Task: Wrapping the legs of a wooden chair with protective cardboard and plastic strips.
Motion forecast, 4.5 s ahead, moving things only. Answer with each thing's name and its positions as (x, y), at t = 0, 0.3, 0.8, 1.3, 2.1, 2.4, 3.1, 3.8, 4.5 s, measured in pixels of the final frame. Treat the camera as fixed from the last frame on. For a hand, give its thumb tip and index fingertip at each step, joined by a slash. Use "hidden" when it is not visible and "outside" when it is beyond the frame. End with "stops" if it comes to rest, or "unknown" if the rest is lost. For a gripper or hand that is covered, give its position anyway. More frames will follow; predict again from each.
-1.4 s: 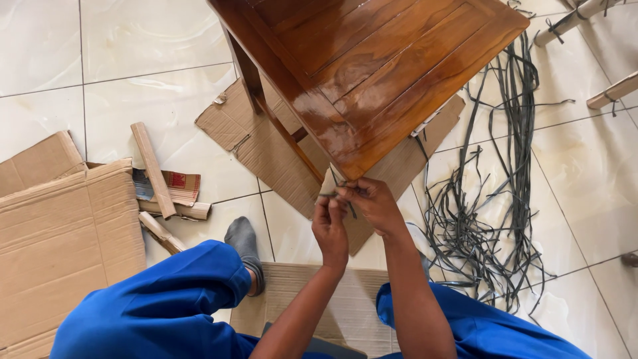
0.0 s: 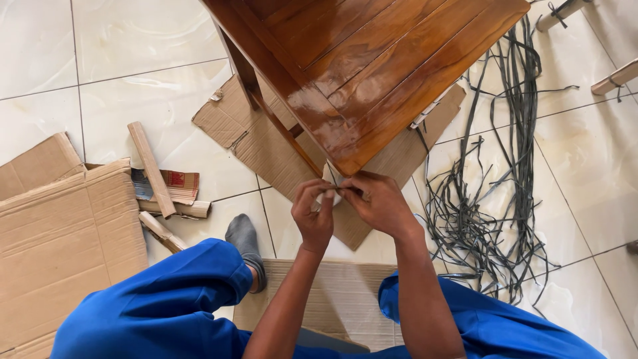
left hand: (330, 187)/(333, 187) (330, 177)/(335, 179) (331, 180)/(334, 180) (342, 192)/(337, 182) (322, 177)/(318, 180) (320, 176)/(317, 180) (323, 179)/(325, 184) (314, 167)/(316, 172) (335, 185)/(332, 188)
right hand: (341, 192)/(341, 195) (345, 188)/(345, 194) (345, 184)/(348, 188) (347, 187)/(346, 191) (360, 185)/(358, 183) (360, 178)/(358, 176) (358, 191)/(351, 193) (359, 175)/(351, 174) (343, 180)/(337, 174)

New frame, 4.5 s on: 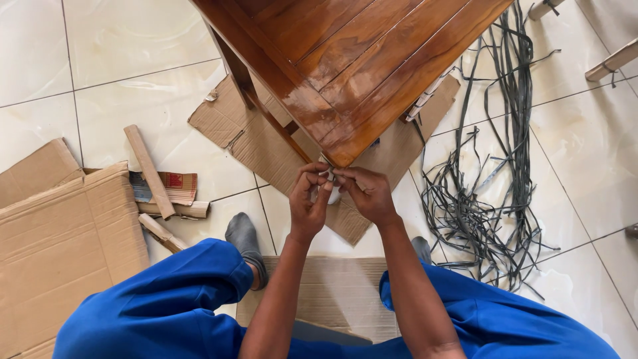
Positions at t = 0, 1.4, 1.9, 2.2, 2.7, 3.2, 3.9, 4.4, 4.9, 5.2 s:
black plastic strip: (331, 173) (337, 173) (340, 173) (340, 174) (336, 174) (334, 174) (334, 180) (335, 185) (330, 185) (327, 169)
left hand: (330, 182)/(328, 185) (332, 177)/(330, 176) (334, 178)/(333, 178) (335, 179)/(336, 178) (330, 180)/(331, 176) (330, 177)/(330, 176) (323, 176)/(326, 175) (326, 177)/(327, 175) (331, 190)/(314, 166) (326, 190)/(306, 168)
right hand: (339, 177)/(333, 171) (340, 178)/(343, 180) (341, 180)/(338, 176) (340, 179)/(337, 177) (339, 181)/(335, 180) (340, 181)/(337, 179) (342, 186)/(340, 189) (333, 193)/(334, 196) (340, 193)/(344, 176) (351, 186)/(355, 172)

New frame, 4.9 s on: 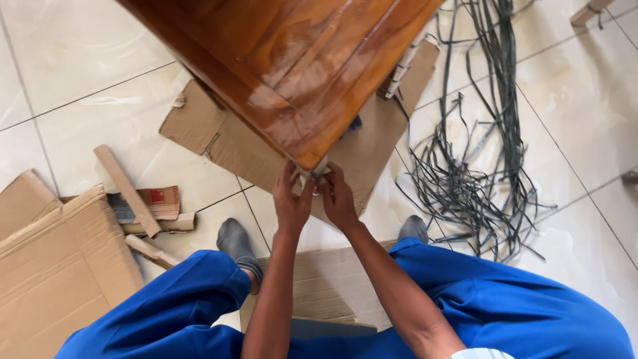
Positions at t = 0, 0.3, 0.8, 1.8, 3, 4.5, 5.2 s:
black plastic strip: (311, 175) (308, 156) stops
black plastic strip: hidden hidden hidden (390, 177) (318, 151) (315, 161) (314, 173)
left hand: (313, 180)/(291, 157) (309, 180)/(285, 160) (323, 214)/(317, 203) (330, 221)/(326, 211) (281, 152)/(282, 144) (294, 162)/(295, 164) (311, 170)/(307, 171)
right hand: (323, 181)/(325, 163) (336, 172)/(338, 156) (414, 178)/(420, 173) (405, 165)/(404, 162) (335, 142)/(333, 142) (318, 159)/(320, 161) (315, 171)/(321, 171)

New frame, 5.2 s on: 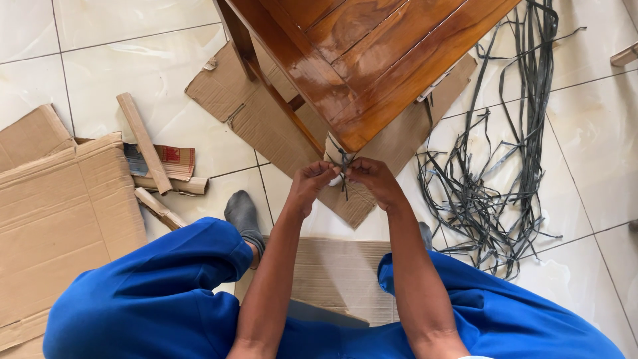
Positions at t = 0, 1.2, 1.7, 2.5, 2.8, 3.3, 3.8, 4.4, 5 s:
left hand: (341, 170)/(336, 170) (339, 177)/(337, 173) (337, 181)/(337, 175) (329, 188)/(331, 187) (333, 185)/(334, 185) (339, 167)/(337, 169) (335, 173)/(333, 171) (338, 181)/(337, 169) (331, 174)/(332, 170)
right hand: (344, 172)/(349, 173) (348, 181)/(348, 179) (347, 187)/(347, 180) (345, 181)/(343, 178) (343, 180)/(342, 178) (345, 176)/(344, 176) (344, 174)/(345, 174) (345, 180)/(342, 178) (355, 173)/(354, 171)

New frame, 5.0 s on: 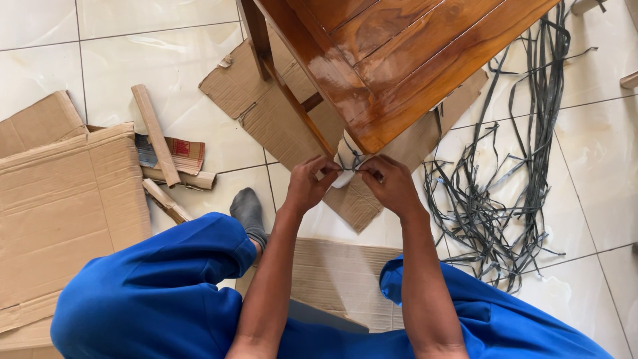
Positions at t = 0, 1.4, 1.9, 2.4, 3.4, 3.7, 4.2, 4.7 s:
black plastic strip: (348, 170) (351, 166) (343, 170) (342, 172) (343, 163) (342, 163) stops
right hand: (362, 174)/(361, 172) (359, 171)/(360, 168) (346, 176)/(343, 170) (345, 172)/(342, 166) (349, 169)/(344, 163) (349, 169)/(343, 162) (345, 165)/(349, 166) (344, 165)/(341, 161)

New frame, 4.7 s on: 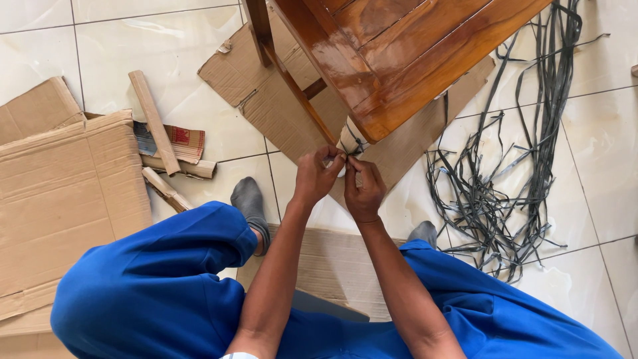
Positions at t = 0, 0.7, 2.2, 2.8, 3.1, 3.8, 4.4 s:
left hand: (340, 159)/(342, 158) (338, 161)/(343, 156) (340, 159)/(344, 153) (344, 155)/(347, 151) (344, 155)/(347, 151) (354, 179)/(348, 176) (362, 222)/(360, 201)
right hand: (352, 161)/(349, 158) (348, 161)/(347, 158) (351, 159)/(351, 160) (363, 165)/(360, 165) (366, 166)/(363, 167) (389, 166)/(386, 167) (453, 181)/(468, 176)

